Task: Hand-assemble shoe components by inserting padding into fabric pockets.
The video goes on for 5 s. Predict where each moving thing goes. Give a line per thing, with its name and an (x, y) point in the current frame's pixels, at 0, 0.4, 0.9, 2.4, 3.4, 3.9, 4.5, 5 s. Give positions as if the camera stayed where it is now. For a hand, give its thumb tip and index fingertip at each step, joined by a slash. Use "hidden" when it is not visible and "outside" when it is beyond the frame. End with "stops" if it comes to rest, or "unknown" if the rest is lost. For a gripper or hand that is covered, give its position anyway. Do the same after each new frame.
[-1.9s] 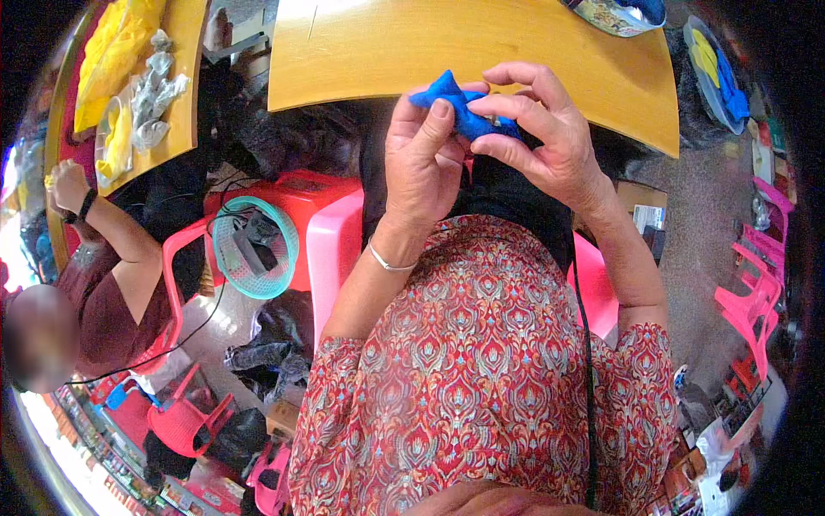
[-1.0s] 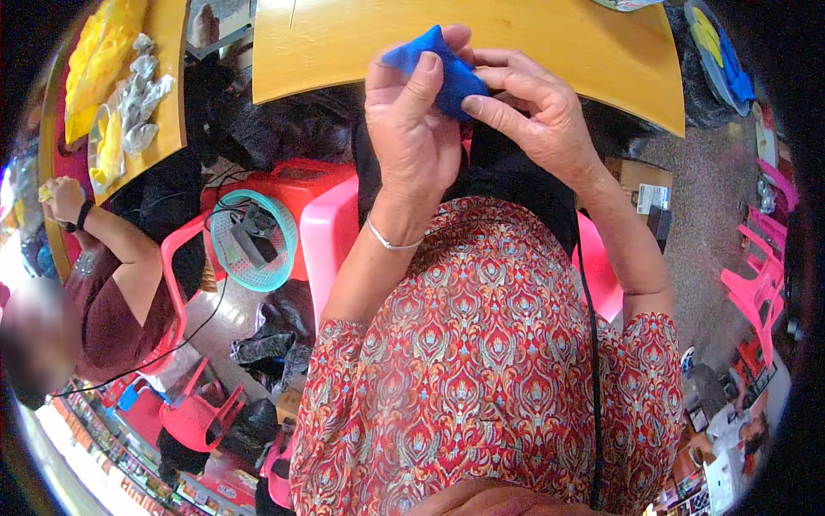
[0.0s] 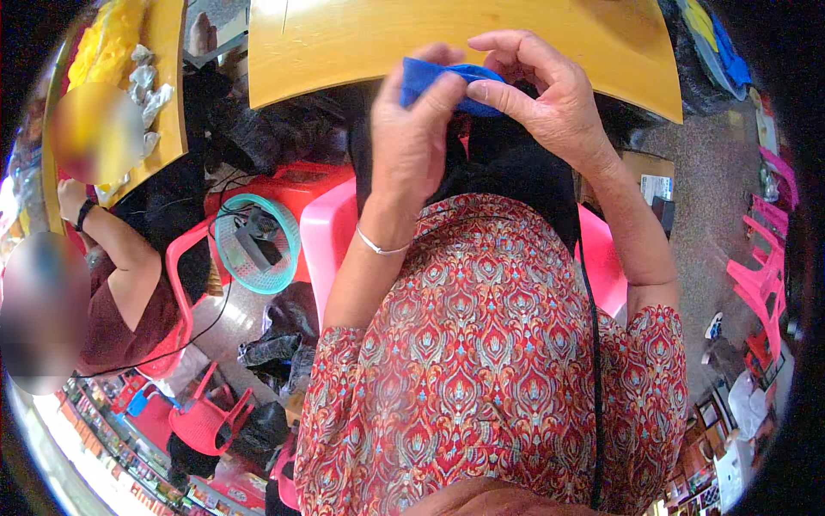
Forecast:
blue fabric pocket: (449, 85) (448, 81) (475, 86) (462, 53) outside outside stops
left hand: (444, 73)/(439, 53) (434, 61)/(440, 58) (476, 81)/(466, 66) (447, 56)/(438, 48) (442, 39)/(450, 35) (496, 70)/(497, 59) (528, 90)/(529, 76) (533, 84)/(534, 75)
right hand: (478, 90)/(475, 56) (477, 99)/(470, 67) (500, 101)/(493, 51) (511, 52)/(498, 35) outside unknown

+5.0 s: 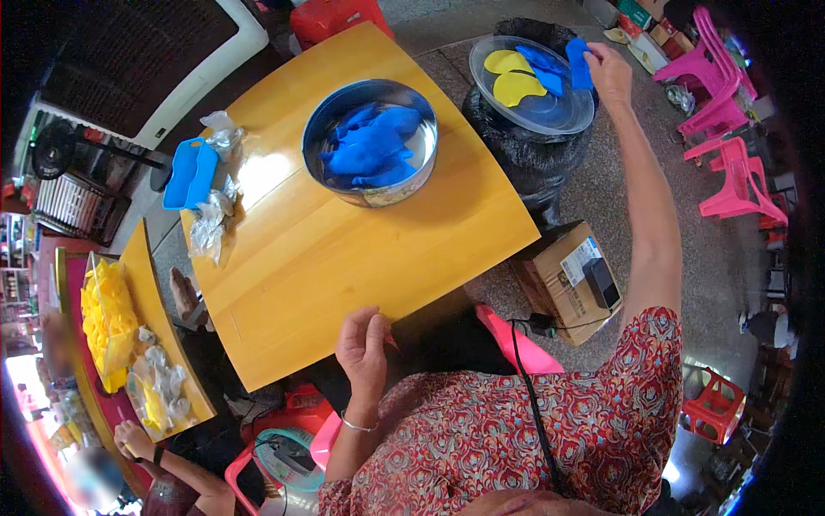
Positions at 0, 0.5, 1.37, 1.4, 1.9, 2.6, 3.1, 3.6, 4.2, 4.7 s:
blue fabric pocket: (579, 63) (366, 351) (281, 379) (281, 379) (287, 366) (306, 360) (312, 359) (286, 355) (313, 346) (267, 336)
left hand: (378, 319)/(376, 312) (376, 315)/(372, 300) (300, 337)/(305, 321) (302, 339)/(307, 322) (326, 340)/(324, 336) (328, 334)/(331, 330) (333, 329)/(321, 320) (305, 333)/(310, 327) (334, 335)/(327, 334) (298, 331)/(294, 328)
right hand: (584, 54)/(585, 43) (396, 294)/(376, 273) (339, 334)/(337, 323) (339, 333)/(339, 323) (339, 343)/(340, 335) (344, 328)/(344, 323) (347, 329)/(351, 325) (350, 342)/(337, 314) (334, 315)/(325, 310) (263, 262)/(261, 251)

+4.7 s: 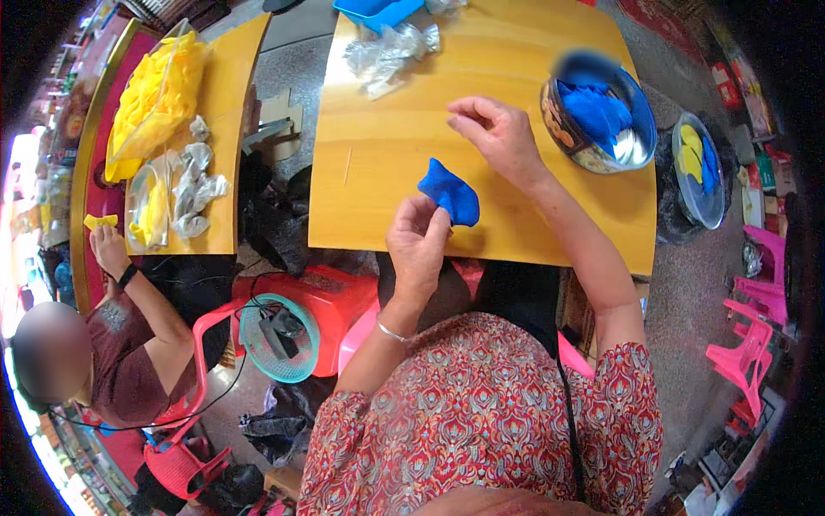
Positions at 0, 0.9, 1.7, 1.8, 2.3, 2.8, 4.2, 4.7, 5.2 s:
blue fabric pocket: (450, 193) (434, 193) (417, 182) (423, 180) (408, 183) (457, 204) (482, 181) (487, 194) (484, 193)
gray-brown padding packet: (367, 58) (367, 58) (366, 63) (369, 60) (414, 76) (478, 177) (522, 203) (524, 206) (521, 229)
bunch of gray padding packets: (402, 52) (415, 44) (437, 58) (437, 58) (437, 58) (437, 58) (437, 58) hidden hidden
left hand: (443, 209)/(438, 204) (434, 210)/(426, 206) (417, 200)/(410, 200) (419, 200)/(412, 200) (405, 204)/(397, 201) (446, 219)/(436, 214) (485, 210)/(475, 210) (497, 221)/(491, 217) (501, 224)/(498, 220)
right hand: (453, 121)/(453, 110) (428, 87)/(426, 75) (363, 67)/(364, 57) (358, 68)/(361, 53) (424, 54)/(419, 58) (481, 161)/(463, 159) (516, 210)/(524, 185) (513, 211)/(525, 192) (520, 241)/(521, 216)

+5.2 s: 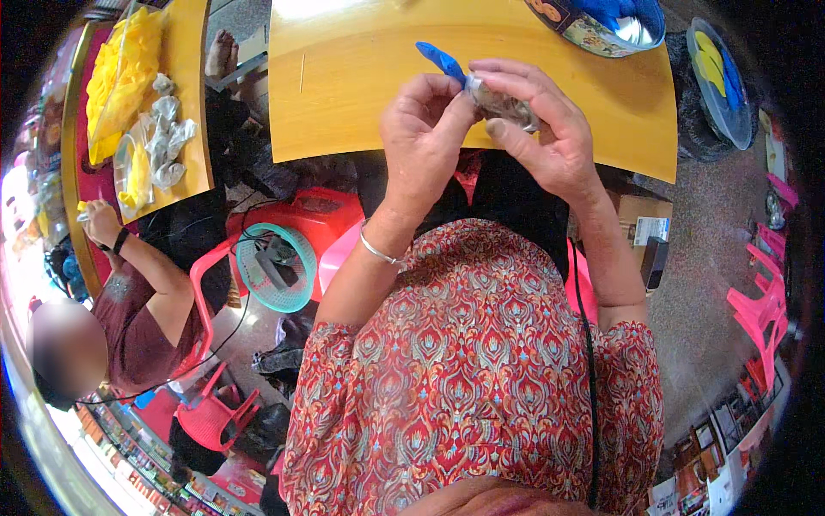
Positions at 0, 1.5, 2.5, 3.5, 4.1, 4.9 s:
blue fabric pocket: (443, 63) (484, 61) (462, 69) (442, 67) (463, 65) (466, 79)
gray-brown padding packet: (500, 103) (546, 105) (504, 121) (501, 113) (490, 102) (502, 104)
left hand: (471, 97)/(467, 94) (472, 89)/(465, 82) (462, 93)/(461, 92) (443, 69)/(427, 49) (451, 81)/(449, 71) (457, 97)/(460, 91)
right hand: (497, 114)/(493, 83) (549, 91)/(526, 73) (497, 107)/(486, 101) (498, 105)/(488, 90) (484, 89)/(478, 77) (498, 90)/(490, 81)

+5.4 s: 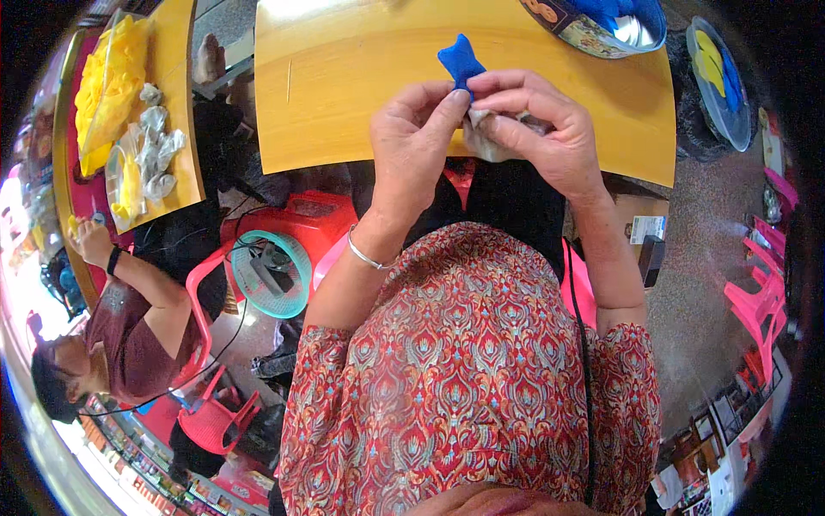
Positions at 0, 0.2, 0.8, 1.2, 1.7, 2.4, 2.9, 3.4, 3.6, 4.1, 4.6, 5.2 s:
blue fabric pocket: (462, 64) (457, 65) (462, 76) (475, 74) (461, 78) (473, 92) (493, 92) (476, 82) (495, 99) (493, 90) (466, 82) (481, 106)
gray-brown padding packet: (496, 135) (494, 130) (505, 135) (502, 125) (502, 128) (514, 135) (519, 120) (513, 137) (517, 145) (516, 133) (492, 129) (502, 149)
left hand: (463, 96)/(460, 92) (463, 102)/(462, 93) (459, 99)/(452, 96) (469, 106)/(470, 95) (472, 105)/(472, 97) (483, 121)/(479, 118) (484, 119)/(487, 114) (484, 111)/(481, 110) (493, 129)/(490, 124) (497, 125)/(490, 116) (478, 117)/(469, 109) (481, 142)/(477, 137)
right hand: (494, 122)/(486, 109) (491, 116)/(483, 102) (506, 121)/(498, 109) (500, 109)/(494, 99) (495, 121)/(490, 110) (505, 114)/(506, 98) (500, 110)/(506, 90) (513, 123)/(501, 110) (516, 124)/(505, 119) (499, 100)/(502, 91) (503, 122)/(490, 92) (493, 127)/(500, 111)

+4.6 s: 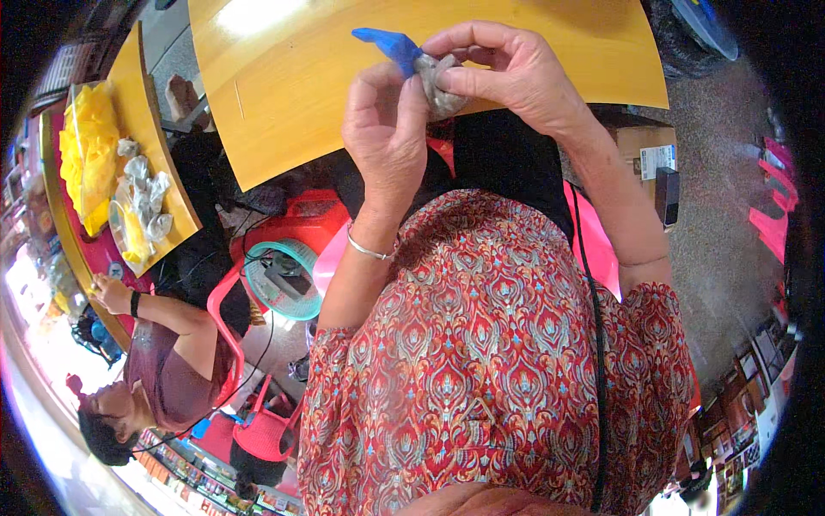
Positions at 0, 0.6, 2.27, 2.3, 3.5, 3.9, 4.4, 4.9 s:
blue fabric pocket: (394, 48) (420, 67) (422, 69) (423, 68) (423, 81) (442, 91) (437, 80) (472, 73)
gray-brown padding packet: (440, 88) (458, 106) (462, 123) (464, 123) (460, 123) (466, 116) (459, 121) (478, 113)
left hand: (417, 80)/(406, 74) (432, 105)/(422, 102) (444, 105)/(438, 102) (443, 104)/(435, 102) (428, 96)/(420, 95) (451, 115)/(433, 115) (440, 94)/(406, 74) (445, 87)/(445, 76)
right hand: (449, 77)/(428, 49) (440, 85)/(446, 67) (448, 81)/(448, 51) (447, 82)/(447, 51) (448, 102)/(436, 65) (450, 100)/(436, 63) (454, 96)/(458, 56) (471, 87)/(481, 55)

